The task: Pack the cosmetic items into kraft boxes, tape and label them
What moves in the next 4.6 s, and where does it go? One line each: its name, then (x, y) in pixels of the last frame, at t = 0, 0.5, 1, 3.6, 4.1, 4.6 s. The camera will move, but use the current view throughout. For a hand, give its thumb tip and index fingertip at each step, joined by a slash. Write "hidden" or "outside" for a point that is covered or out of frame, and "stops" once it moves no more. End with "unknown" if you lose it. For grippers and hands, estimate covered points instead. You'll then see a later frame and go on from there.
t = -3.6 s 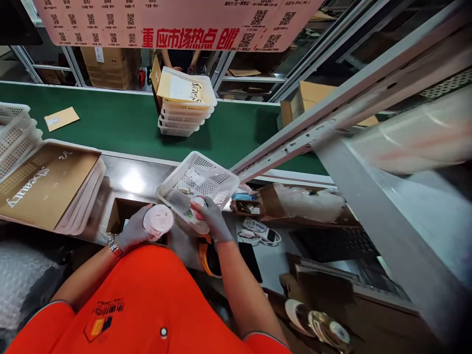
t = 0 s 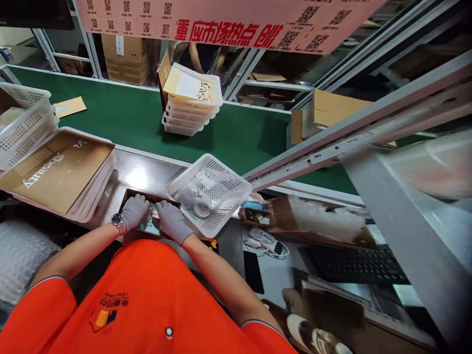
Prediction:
round pink-white cosmetic jar: hidden (165, 214) (206, 231) (183, 236) stops
bubble wrap pouch: hidden hidden hidden (201, 191) (178, 199) (169, 198)
right hand: (162, 216)/(157, 210) (162, 218)/(163, 201) (205, 229)/(209, 218) (218, 217)/(212, 215) (196, 204)/(190, 199) unknown

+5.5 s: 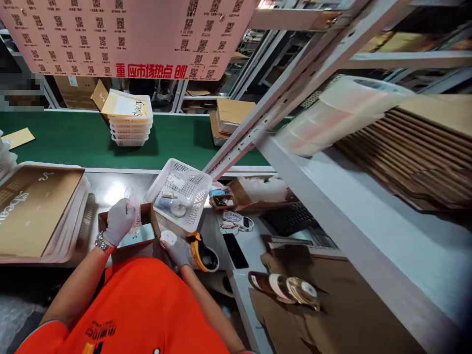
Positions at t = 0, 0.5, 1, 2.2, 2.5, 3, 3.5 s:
round pink-white cosmetic jar: hidden hidden (166, 217) (148, 220) (142, 223) (147, 218) (148, 223)
bubble wrap pouch: (133, 209) (147, 207) (143, 210) (140, 220) stops
left hand: (128, 205)/(129, 211) (142, 206)/(140, 210) (142, 207)/(143, 215) (153, 231)/(153, 234) (141, 222)/(142, 235) (142, 222)/(144, 226) (150, 226)/(152, 228)

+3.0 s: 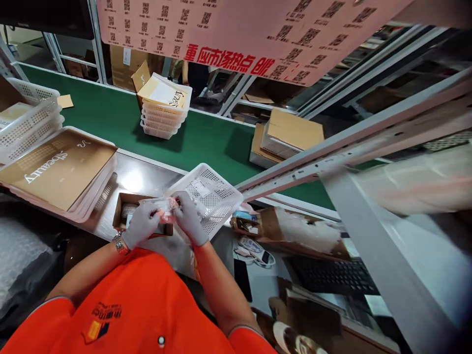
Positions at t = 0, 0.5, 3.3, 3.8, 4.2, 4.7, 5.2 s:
round white cosmetic jar: hidden hidden hidden (196, 223) (194, 222) (189, 221) (181, 221)
bubble wrap pouch: hidden hidden (196, 206) (154, 204) (165, 216) (180, 211) (175, 212)
left hand: (159, 212)/(161, 217) (165, 219)/(167, 222) (198, 213)/(193, 221) (156, 197)/(152, 201) (162, 204)/(163, 200) (169, 213)/(170, 214) (158, 207)/(157, 215)
right hand: (171, 202)/(170, 204) (165, 220)/(161, 204) (205, 228)/(203, 231) (193, 223)/(195, 212) unknown

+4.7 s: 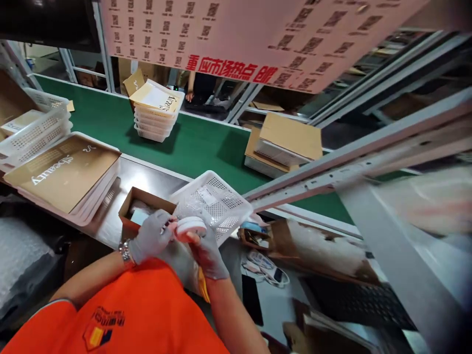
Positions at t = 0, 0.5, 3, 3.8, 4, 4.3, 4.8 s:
round white cosmetic jar: (190, 229) (182, 229) (159, 214) hidden hidden hidden hidden
small kraft box: (146, 214) (146, 214) (146, 214) (154, 214) (154, 215) (150, 220) (155, 219)
bubble wrap pouch: (181, 218) (176, 219) (154, 212) hidden hidden hidden hidden
left hand: (169, 220)/(170, 221) (159, 213)/(158, 222) (158, 227)/(160, 231) (125, 214)/(129, 208) (124, 214)/(129, 209) (124, 214)/(126, 202) (130, 203)/(134, 196)
right hand: (186, 231)/(184, 231) (181, 226)/(179, 220) (156, 214)/(158, 209) unknown

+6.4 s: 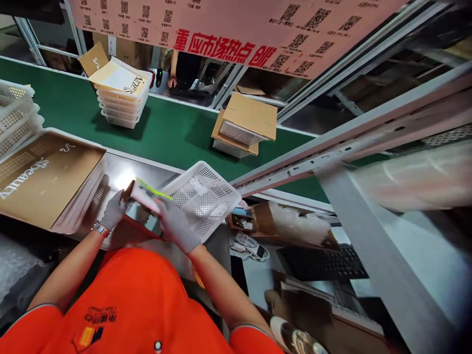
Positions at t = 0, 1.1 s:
left hand: (122, 200)/(125, 190) (140, 211)/(139, 199)
right hand: (164, 215)/(155, 200) (152, 211)/(161, 205)

